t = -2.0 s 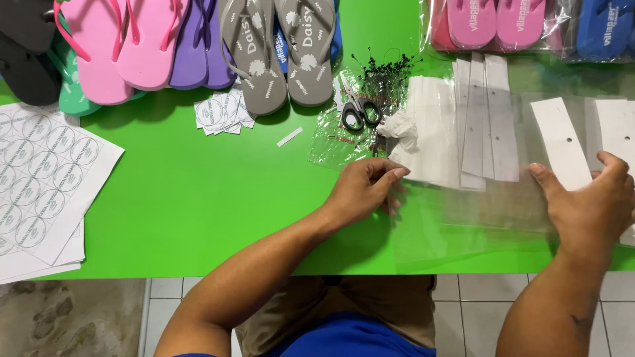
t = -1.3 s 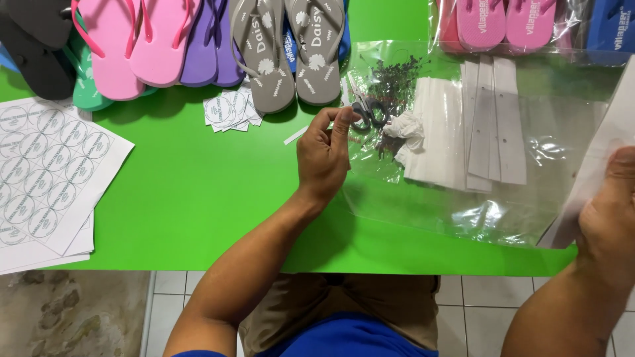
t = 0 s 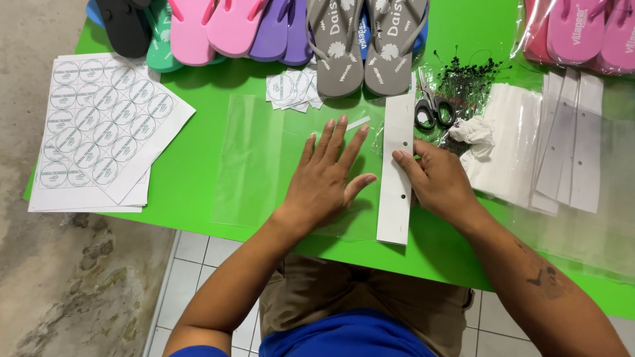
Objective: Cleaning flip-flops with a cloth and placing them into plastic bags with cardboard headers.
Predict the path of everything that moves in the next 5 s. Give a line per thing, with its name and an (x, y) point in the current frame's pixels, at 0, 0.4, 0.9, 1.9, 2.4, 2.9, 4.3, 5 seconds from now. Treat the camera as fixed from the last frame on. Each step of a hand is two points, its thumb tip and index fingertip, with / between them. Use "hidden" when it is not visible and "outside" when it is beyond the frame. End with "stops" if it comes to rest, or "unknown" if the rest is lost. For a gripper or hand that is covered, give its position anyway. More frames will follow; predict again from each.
gray Daisy flip-flop: (334, 35) (334, 35) (334, 35) (335, 28) (336, 23) (411, 19) (457, 32) (514, 64)
gray Daisy flip-flop: (392, 30) (392, 30) (392, 30) (392, 30) (395, 24) (487, 38) (523, 69) (495, 140)
left hand: (372, 176)/(358, 127) (294, 157)/(273, 119) (303, 158)/(280, 121) (362, 77)/(307, 61) (363, 75)/(332, 67) (429, 100)/(405, 86) (449, 133)/(429, 111) (413, 100)/(416, 91)
right hand: (396, 149)/(396, 160) (395, 153)/(397, 170) (379, 169)/(396, 145) (401, 99)/(426, 82) (389, 55)/(403, 53) (456, 88)/(465, 84) (543, 99)/(519, 87) (581, 95)/(599, 73)

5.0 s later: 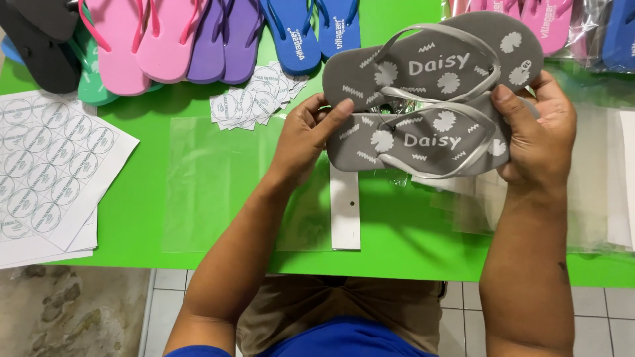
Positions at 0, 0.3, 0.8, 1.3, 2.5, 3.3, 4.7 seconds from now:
gray Daisy flip-flop: (435, 65) (420, 70) (414, 67) (410, 69) (478, 42) (417, 138) (360, 150)
gray Daisy flip-flop: (429, 140) (413, 141) (415, 138) (409, 141) (458, 92) (424, 187) (355, 208)
left hand: (346, 110)/(351, 99) (337, 102)/(338, 101) (325, 100)/(331, 104) (322, 93)/(329, 98) (363, 180)/(333, 127) (340, 176)/(307, 127) (357, 176)/(356, 116)
right hand: (497, 89)/(512, 66) (470, 100)/(491, 65) (470, 97)/(489, 70) (469, 99)/(493, 75) (521, 77)/(587, 48) (470, 157)/(486, 115) (397, 198)/(443, 146)

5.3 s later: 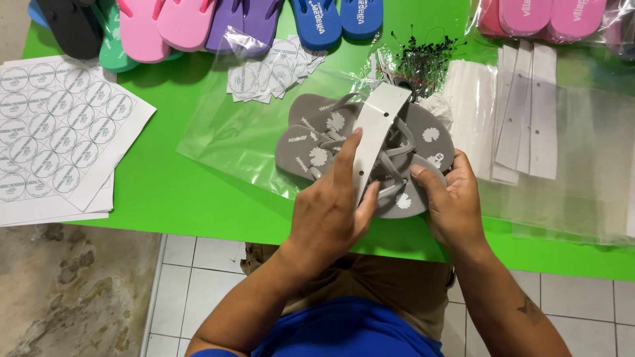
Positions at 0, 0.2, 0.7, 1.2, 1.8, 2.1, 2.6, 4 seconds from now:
clear plastic bag with white cardboard header: (293, 129) (283, 133) (308, 157) (323, 165) (331, 149) (331, 150) (332, 152) (325, 157)
gray Daisy flip-flop: (372, 121) (358, 127) (339, 131) (310, 124) (310, 113) (310, 113) (310, 115) (305, 121)
gray Daisy flip-flop: (359, 171) (346, 172) (321, 171) (298, 167) (305, 157) (308, 157) (311, 173) (320, 184)
left hand: (375, 185)/(355, 133) (346, 195)/(343, 144) (378, 213)/(399, 173) (413, 220)/(443, 188) (268, 122)/(268, 104) (266, 120)/(263, 102) (268, 126)/(260, 98) (231, 117)/(215, 97)
right hand: (415, 166)/(428, 149) (400, 180)/(404, 152) (381, 188)/(385, 164) (356, 174)/(356, 151) (368, 149)/(378, 136) (375, 159)/(375, 133) (373, 162)/(376, 156) (373, 154)/(367, 146)

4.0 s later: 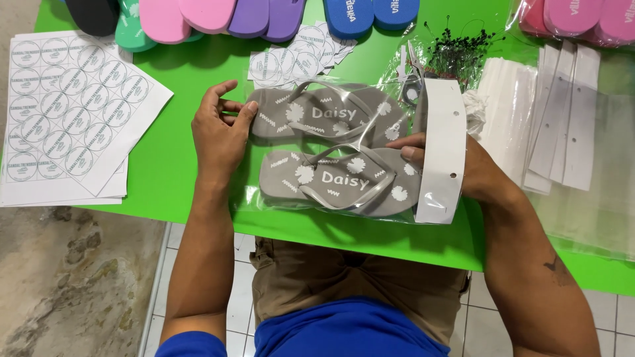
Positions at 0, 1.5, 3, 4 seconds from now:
clear plastic bag with white cardboard header: (347, 152) (342, 148) (342, 147) (346, 134)
gray Daisy flip-flop: (341, 180) (315, 174) stops
left hand: (251, 104)/(236, 83) (242, 102)/(240, 88) (287, 138)/(266, 103) (322, 166)/(280, 101)
right hand: (402, 152)/(394, 143) (396, 191)/(401, 154) (422, 136)/(437, 163) (373, 194)/(383, 121)

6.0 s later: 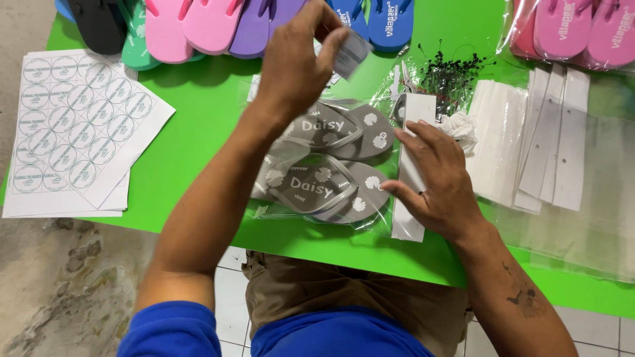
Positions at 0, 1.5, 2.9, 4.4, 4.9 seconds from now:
small paper label with round logo: (348, 54) (418, 137) (472, 126) (368, 163) (368, 163)
left hand: (343, 38)/(339, 42) (398, 132)/(400, 94) (460, 261)/(434, 224) (467, 259)/(446, 227) (461, 188)/(458, 153)
right hand: (386, 188)/(399, 132) (445, 134)/(437, 141) (491, 124)/(491, 141) (444, 137)/(444, 151) (429, 156)/(444, 130)

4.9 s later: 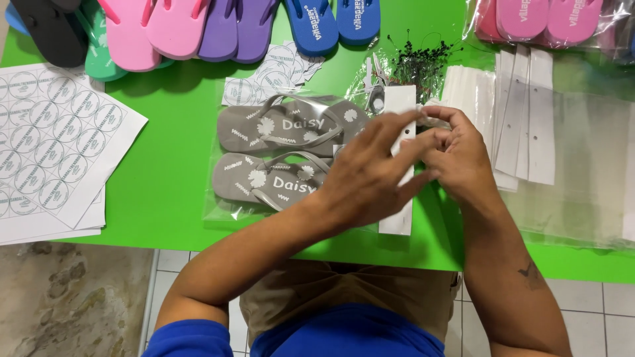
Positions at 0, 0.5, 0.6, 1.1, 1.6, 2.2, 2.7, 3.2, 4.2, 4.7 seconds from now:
clear plastic bag with white cardboard header: (311, 161) (330, 162) (331, 160) (363, 166) (371, 165) (366, 158) (377, 152) (377, 169) (376, 171) (320, 86)
gray Daisy flip-flop: (300, 125) (314, 129) (313, 130) (325, 170) (336, 173) (329, 168) (340, 167) (339, 183) (338, 182) (306, 110)
gray Daisy flip-flop: (293, 184) (312, 195) (315, 195) (389, 194) (403, 183) (395, 179) (408, 172) (406, 189) (405, 192) (360, 66)
small paper label with round logo: (342, 154) (365, 161) (366, 158) (379, 128) (381, 123) (374, 117) (380, 111) (379, 130) (381, 130) (292, 39)
left hand: (436, 172)/(430, 137) (402, 96)/(389, 101) (399, 84)/(383, 93) (330, 68)/(324, 77) (348, 84)/(339, 88) (319, 74)/(318, 86) (328, 84)/(338, 84) (335, 87)/(338, 98) (339, 83)/(337, 101) (230, 39)/(246, 45)
right hand: (406, 144)/(419, 116) (420, 134)/(421, 128) (430, 125)/(428, 129) (445, 104)/(447, 106) (432, 89)/(437, 89) (446, 81)/(450, 94) (455, 88)/(460, 84) (452, 83)/(465, 100) (451, 81)/(442, 96) (492, 82)/(395, 96)

